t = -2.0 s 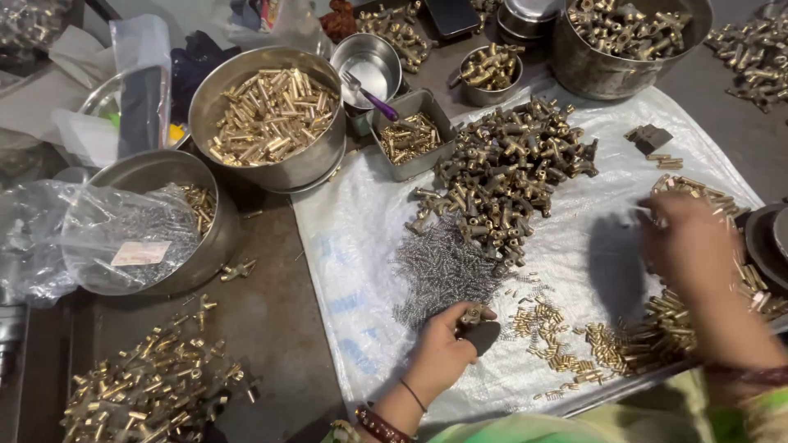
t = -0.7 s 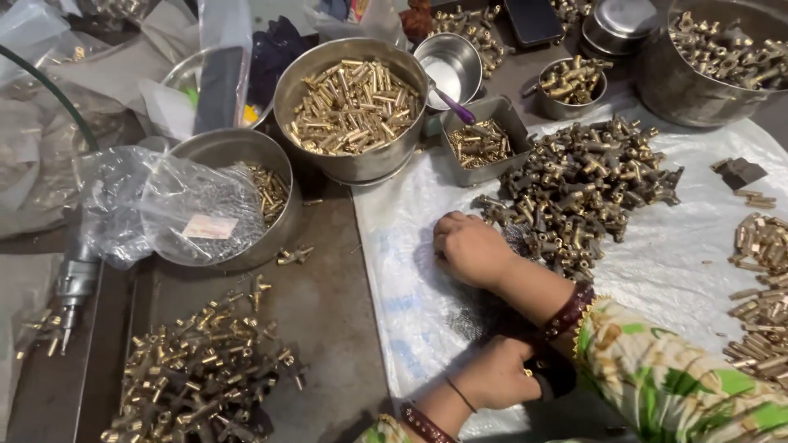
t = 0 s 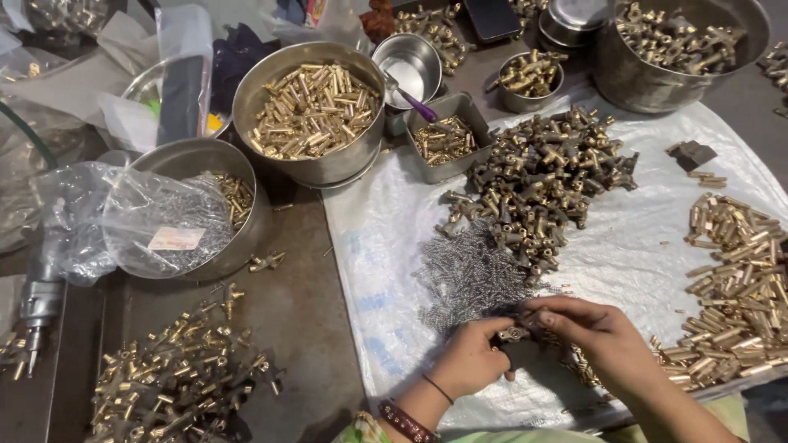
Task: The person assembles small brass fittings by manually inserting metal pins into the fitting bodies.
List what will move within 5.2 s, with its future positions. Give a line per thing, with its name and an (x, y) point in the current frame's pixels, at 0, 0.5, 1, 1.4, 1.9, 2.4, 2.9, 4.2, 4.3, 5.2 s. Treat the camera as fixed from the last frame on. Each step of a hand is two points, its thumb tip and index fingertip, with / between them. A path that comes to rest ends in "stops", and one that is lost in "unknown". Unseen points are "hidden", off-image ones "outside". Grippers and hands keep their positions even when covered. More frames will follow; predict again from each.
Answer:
flat black pad: (520, 353) (519, 360) (493, 336) (486, 310) (471, 302) (492, 324) (496, 337) (507, 340) (501, 336) (511, 352)
brass fitting body: (513, 333) (514, 338) (489, 360) (492, 339) (479, 339) (489, 358) (484, 367) stops
brass fitting body: hidden hidden hidden hidden hidden hidden (567, 233) (494, 326) (498, 319) (502, 335)
left hand: (508, 360)/(528, 332) (511, 360)/(523, 341) (506, 335)/(516, 348) (496, 303)/(513, 332) (473, 294)/(487, 314) (504, 321)/(517, 344) (506, 331)/(514, 355) (507, 346)/(521, 314) (511, 335)/(523, 317) (505, 354)/(520, 343)
right hand: (548, 321)/(530, 309) (530, 331)/(518, 315) (520, 342)/(505, 324) (572, 293)/(560, 278) (504, 336)/(500, 318) (537, 290)/(538, 283) (568, 236)/(565, 218) (546, 307)/(541, 294) (638, 266)/(637, 232) (528, 318)/(512, 313)

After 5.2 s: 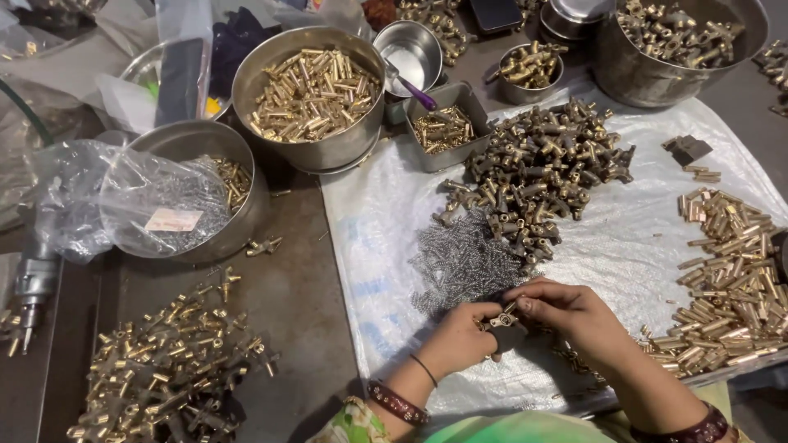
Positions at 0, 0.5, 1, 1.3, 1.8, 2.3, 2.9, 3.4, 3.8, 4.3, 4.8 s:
flat black pad: (508, 337) (496, 326) (477, 302) (474, 294) (471, 294) (480, 302) (473, 316) (491, 323) (474, 307) (489, 317) (498, 330)
brass fitting body: (482, 353) (480, 355) (475, 346) (470, 342) (469, 345) (473, 348) (467, 344) (474, 351) (466, 346) (473, 348) (480, 351)
brass fitting body: (500, 321) (493, 322) (485, 323) (481, 318) (480, 318) (481, 331) (487, 335) (483, 332) (480, 331) hidden hidden
brass fitting body: hidden hidden hidden hidden hidden hidden (536, 263) (533, 257) (492, 320) (483, 299) (492, 311)
left hand: (502, 339)/(517, 329) (503, 325)/(511, 335) (488, 294)/(501, 320) (480, 286)/(502, 316) (478, 285)/(498, 316) (483, 295)/(496, 320) (482, 301)/(505, 314) (500, 317)/(508, 321) (488, 300)/(503, 303) (497, 312)/(512, 298) (506, 325)/(511, 304)
right hand: (526, 304)/(510, 299) (522, 332)/(507, 316) (539, 293)/(534, 279) (545, 297)/(532, 278) (531, 302)/(530, 290) (505, 325)/(507, 314) (546, 271)/(548, 250) (541, 273)/(542, 254) (566, 275)/(558, 257) (546, 308)/(526, 285) (528, 302)/(520, 287)

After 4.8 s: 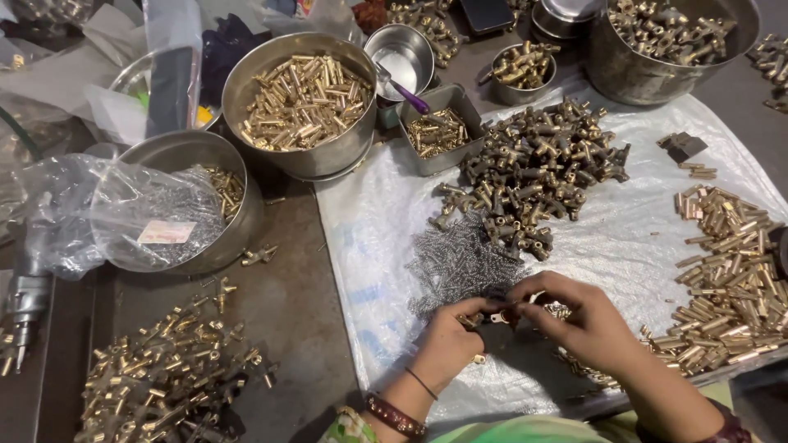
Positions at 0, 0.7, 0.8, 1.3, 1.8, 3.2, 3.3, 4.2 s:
flat black pad: (495, 337) (489, 333) (492, 330) (493, 342) (492, 345) (468, 302) (474, 305) hidden
brass fitting body: (489, 317) (488, 315) (493, 314) (489, 322) (481, 326) (474, 337) (476, 340) hidden
brass cylindrical pin: hidden hidden (691, 228) (505, 308) hidden hidden hidden hidden
left hand: (503, 332)/(508, 309) (504, 323)/(507, 316) (504, 322)/(510, 320) (500, 339)/(510, 327) (495, 344)/(507, 325) (468, 303)/(484, 314) (474, 307)/(487, 314) (316, 328)/(325, 285)
right hand: (525, 309)/(516, 294) (703, 245)/(705, 234) (691, 244)/(695, 232) (516, 305)/(503, 299) (508, 323)/(504, 312) (498, 330)/(495, 313) (500, 331)/(501, 317) (551, 239)/(549, 223)

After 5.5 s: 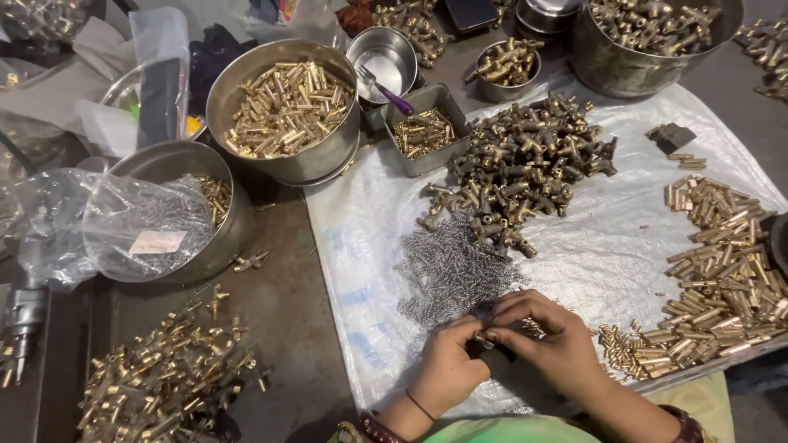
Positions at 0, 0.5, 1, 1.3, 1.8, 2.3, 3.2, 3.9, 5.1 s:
flat black pad: hidden (488, 359) (487, 346) (486, 345) (498, 356) (494, 357) (469, 328) (451, 309) (475, 334)
brass fitting body: (481, 337) (475, 337) (474, 327) (474, 328) (486, 336) (488, 336) (465, 354) (460, 336) hidden
left hand: (500, 354)/(491, 338) (488, 352)/(489, 330) (496, 341)/(500, 324) (493, 340)/(499, 323) (483, 363)/(493, 335) (496, 355)/(495, 339) (478, 328)/(492, 340) (463, 304)/(479, 336) (483, 332)/(490, 307)
right hand: (496, 337)/(497, 327) (487, 340)/(494, 329) (608, 242)/(611, 215) (675, 262)/(677, 247) (512, 317)/(503, 305) (506, 322)/(502, 318) (540, 295)/(529, 276) (498, 337)/(487, 319) (524, 283)/(517, 270)

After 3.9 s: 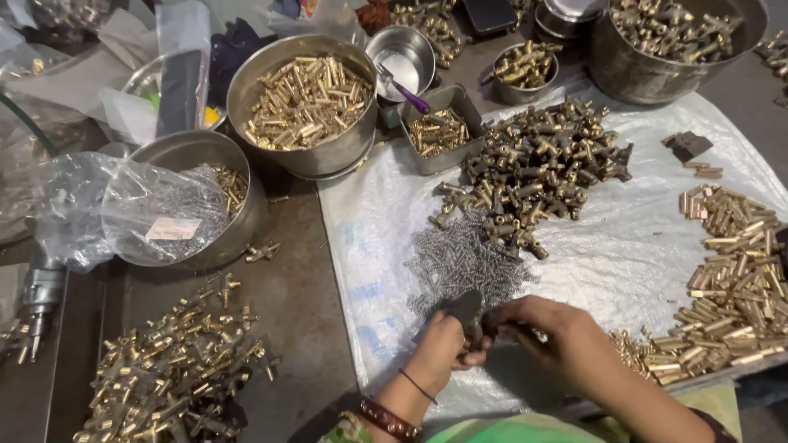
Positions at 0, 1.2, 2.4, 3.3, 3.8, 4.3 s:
flat black pad: (463, 308) (487, 333) (494, 344) stops
brass fitting body: hidden (487, 310) (493, 323) stops
brass cylindrical pin: hidden hidden hidden hidden (675, 194) (504, 312)
left hand: (476, 303)/(491, 336) (495, 331)/(503, 307) (489, 346)/(508, 320) (490, 354)/(506, 321) (500, 342)/(509, 324) (490, 351)/(504, 326)
right hand: (511, 337)/(500, 318) (538, 285)/(530, 272) (526, 321)/(514, 305) (532, 314)/(524, 299) (675, 201)/(693, 189) (515, 308)/(504, 308)

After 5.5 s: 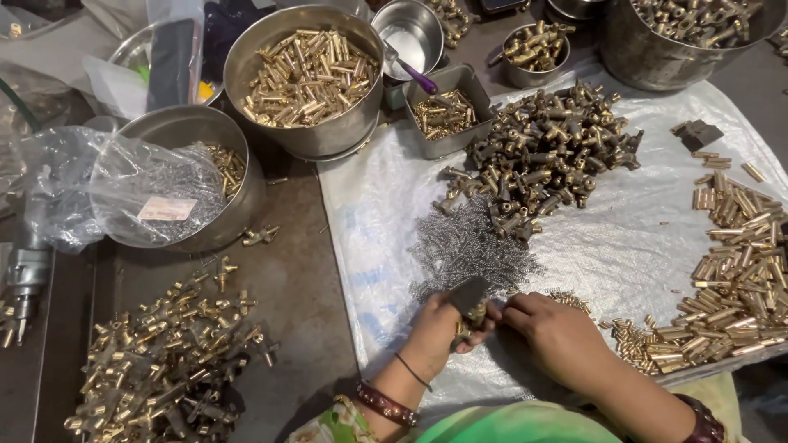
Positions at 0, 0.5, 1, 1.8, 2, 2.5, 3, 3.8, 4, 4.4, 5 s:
flat black pad: (468, 294) (466, 291) (478, 300) (479, 307) (476, 305) (483, 314) (473, 302) (485, 313) (489, 317) (483, 309) (503, 334)
brass fitting body: (474, 316) (472, 323) (474, 332) (489, 336) (492, 333) (492, 332) (486, 326) (487, 340) hidden hidden hidden
brass fitting body: hidden hidden hidden hidden hidden hidden hidden hidden hidden (593, 192) (497, 309)
left hand: (475, 288)/(493, 314) (467, 292)/(481, 307) (485, 295)/(495, 311) (490, 298)/(514, 312) (487, 283)/(532, 290) (502, 319)/(516, 340) (479, 288)/(498, 331) (492, 304)/(507, 331) (495, 309)/(506, 332) (486, 311)/(509, 315) (501, 336)/(515, 302)
right hand: (514, 337)/(504, 318) (498, 322)/(500, 310) (499, 332)/(502, 309) (500, 316)/(496, 321) (502, 317)/(491, 323) (585, 294)/(579, 270) (566, 290)/(561, 275) (517, 335)/(513, 322) (533, 277)/(532, 261) (591, 203)/(599, 185) (539, 293)/(526, 271)

